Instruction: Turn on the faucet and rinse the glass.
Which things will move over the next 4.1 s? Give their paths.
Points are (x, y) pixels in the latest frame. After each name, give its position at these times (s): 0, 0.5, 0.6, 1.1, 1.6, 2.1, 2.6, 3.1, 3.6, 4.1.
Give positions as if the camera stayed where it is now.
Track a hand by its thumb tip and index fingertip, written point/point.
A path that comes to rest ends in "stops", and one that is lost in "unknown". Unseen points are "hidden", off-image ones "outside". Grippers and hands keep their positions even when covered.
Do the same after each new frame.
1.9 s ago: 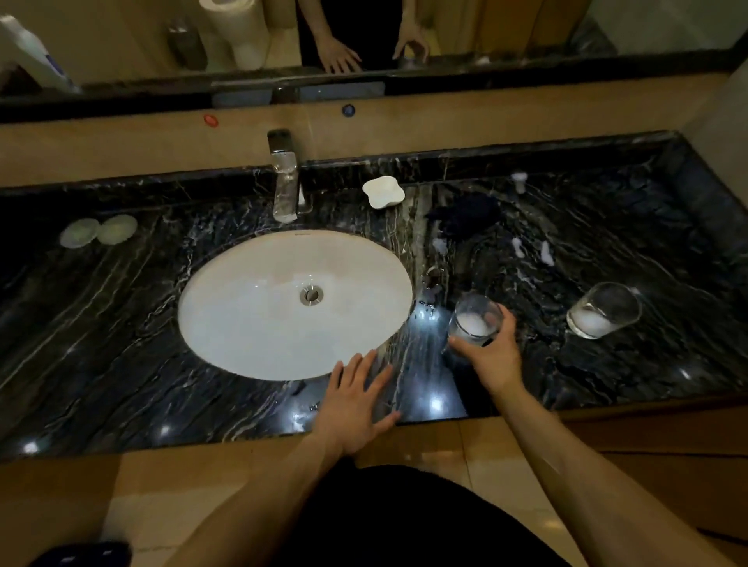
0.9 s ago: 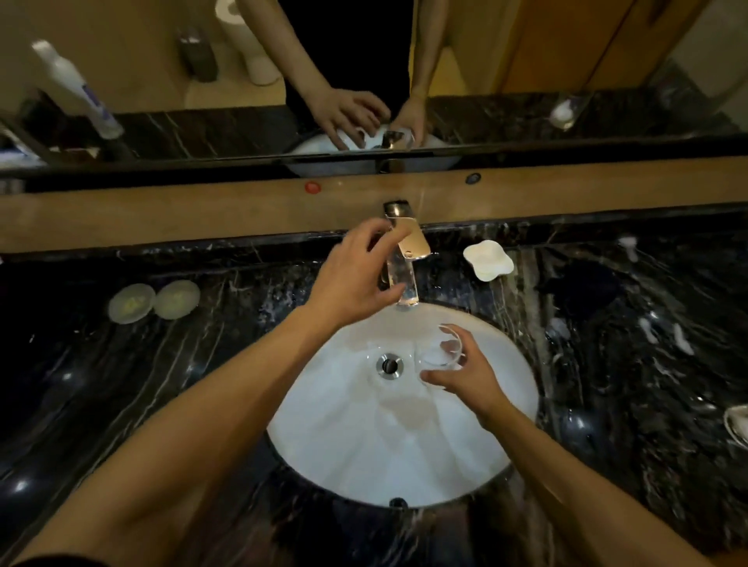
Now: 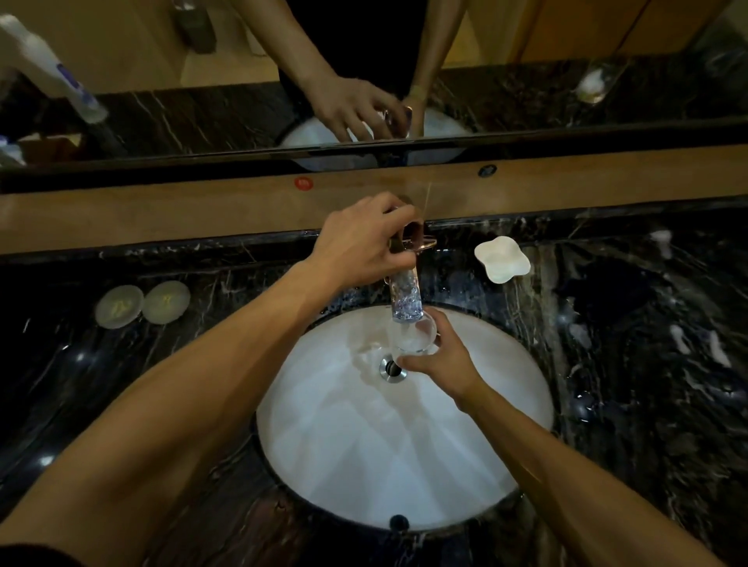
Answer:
clear drinking glass: (413, 337) (410, 346) (409, 352) (406, 354) (400, 340) (405, 383) (393, 377) (402, 340) (392, 353) (412, 333)
left hand: (414, 247)/(419, 210) (259, 357)/(235, 331) (245, 392)/(225, 364) stops
right hand: (397, 359)/(414, 310) (393, 368)/(413, 318) (392, 370)/(412, 322) (392, 363)/(412, 327) (388, 360)/(411, 313) (396, 364)/(397, 362) (383, 372)/(396, 353) (384, 355)/(407, 319) (384, 373)/(389, 327) (398, 350)/(414, 302)

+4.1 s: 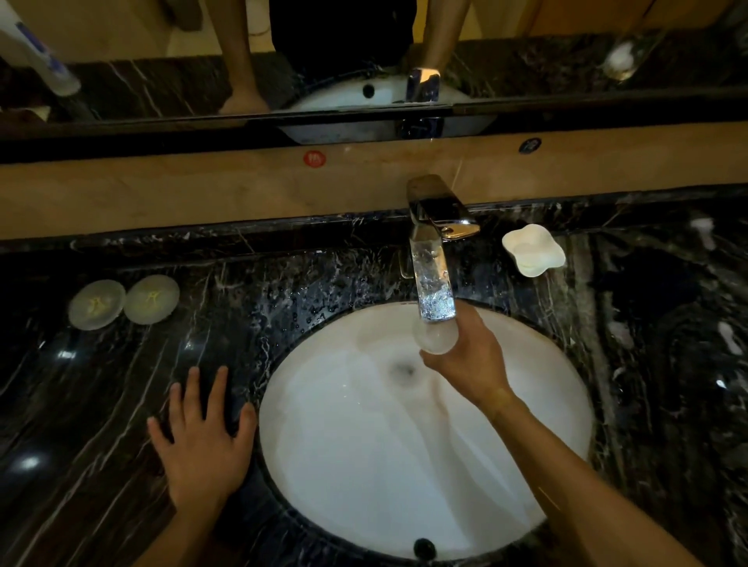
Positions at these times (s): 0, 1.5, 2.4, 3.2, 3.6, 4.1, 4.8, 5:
clear drinking glass: (437, 333) (419, 339) (425, 332) (419, 330) (419, 348) (438, 333) (424, 329) (439, 332)
right hand: (421, 353)/(439, 298) (398, 359)/(419, 309) (403, 345)/(428, 299) (399, 348)/(425, 304) (408, 350)/(421, 310) (410, 336)/(441, 297) (437, 300)/(418, 320) (457, 307)/(423, 325)

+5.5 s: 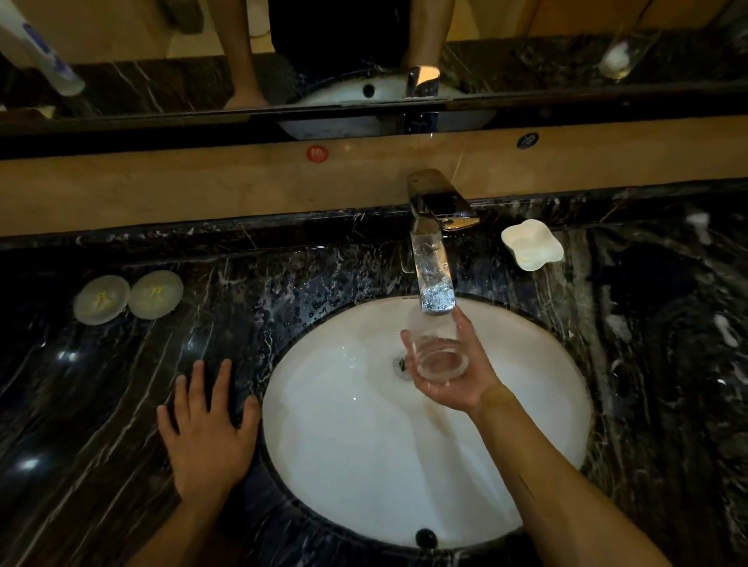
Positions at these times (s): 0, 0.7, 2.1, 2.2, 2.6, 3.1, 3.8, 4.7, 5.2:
clear drinking glass: (437, 347) (435, 337) (415, 346) (420, 341) (439, 326) (406, 333) (429, 347) (441, 322) (452, 372)
right hand: (447, 304)/(406, 332) (410, 361)/(436, 311) (408, 335)/(419, 318) (398, 344)/(425, 311) (415, 343)/(441, 296) (390, 353)/(410, 308) (421, 335)/(430, 315) (446, 301)/(418, 315) (430, 355)/(440, 338)

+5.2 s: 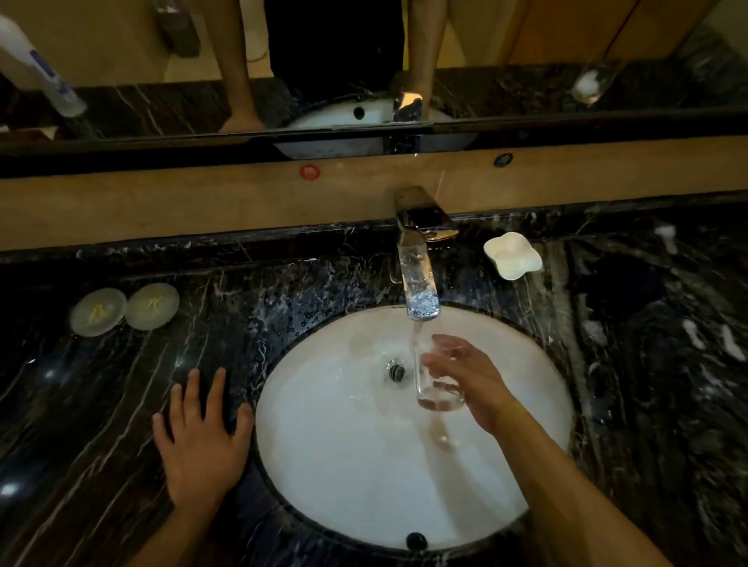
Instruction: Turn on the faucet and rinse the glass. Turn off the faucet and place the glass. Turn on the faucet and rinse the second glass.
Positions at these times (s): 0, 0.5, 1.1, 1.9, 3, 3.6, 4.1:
clear drinking glass: (438, 376) (496, 446) (538, 437) (634, 457) (680, 443) stops
clear drinking glass: hidden outside outside outside outside outside (571, 495)
left hand: (245, 405)/(218, 375) (242, 406)/(217, 373) (379, 333)/(364, 286) (448, 297)/(441, 225) (628, 538)/(584, 466) outside/(592, 505) (470, 498)/(465, 469)
right hand: (417, 359)/(427, 344) (467, 456)/(486, 424) (507, 461)/(553, 415) (610, 483)/(648, 428) outside outside (560, 545)/(577, 468)

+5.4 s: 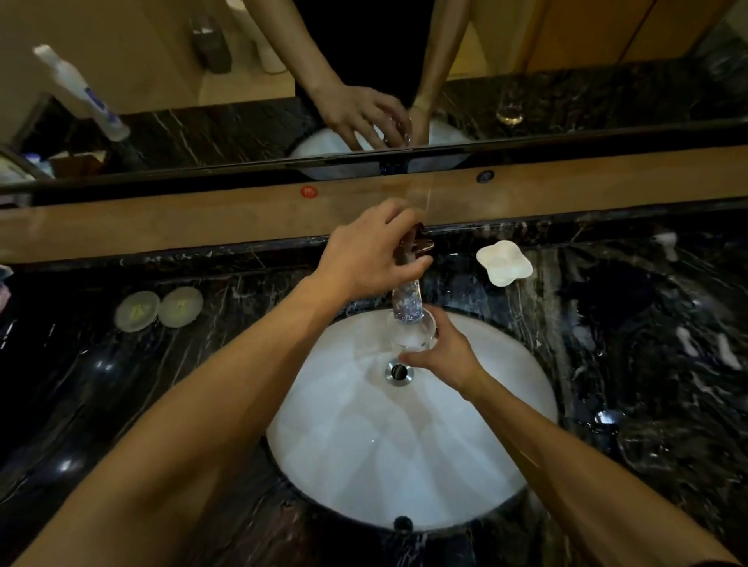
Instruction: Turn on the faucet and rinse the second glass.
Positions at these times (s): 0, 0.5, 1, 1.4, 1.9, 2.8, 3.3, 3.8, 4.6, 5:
clear drinking glass: (414, 333) (414, 347) (397, 344) (419, 342) (393, 337) (394, 344) (419, 348) (398, 332) (396, 335) (416, 329)
left hand: (425, 250)/(421, 217) (276, 377)/(246, 349) (268, 375)/(245, 349) stops
right hand: (400, 357)/(414, 309) (397, 367)/(417, 323) (381, 362)/(404, 319) (403, 360)/(423, 315) (377, 361)/(402, 318) (379, 363)/(398, 325) (398, 361)/(415, 314) (383, 355)/(405, 316) (375, 354)/(401, 312) (394, 342)/(424, 300)

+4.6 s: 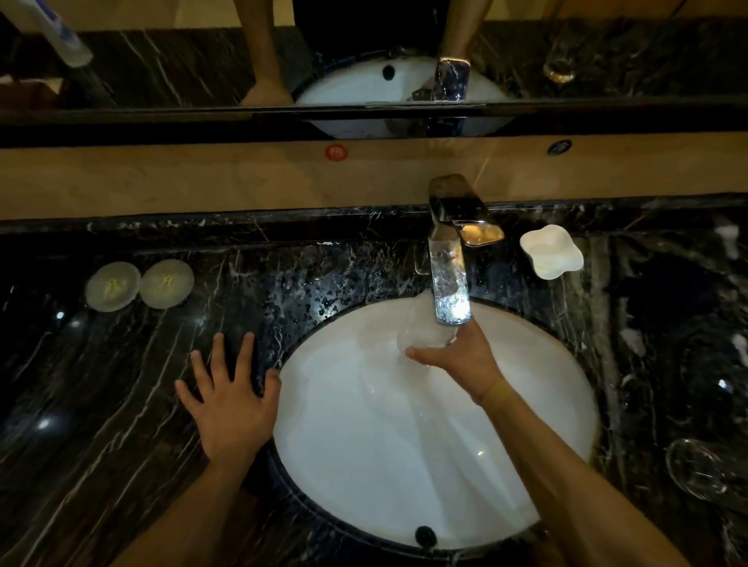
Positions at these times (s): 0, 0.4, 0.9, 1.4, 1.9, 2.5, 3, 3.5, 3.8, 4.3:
clear drinking glass: (427, 331) (452, 326) (430, 381) (422, 348) (460, 331) (432, 361) (452, 347) (436, 335) (440, 350) (436, 343)
right hand: (404, 354)/(431, 304) (425, 340)/(462, 293) (426, 364)/(417, 361) (431, 323)/(411, 341) (467, 308)/(427, 317) (411, 371)/(428, 326) (427, 357)/(456, 311) (409, 351)/(441, 305) (418, 367)/(443, 312) (418, 365)/(444, 312)

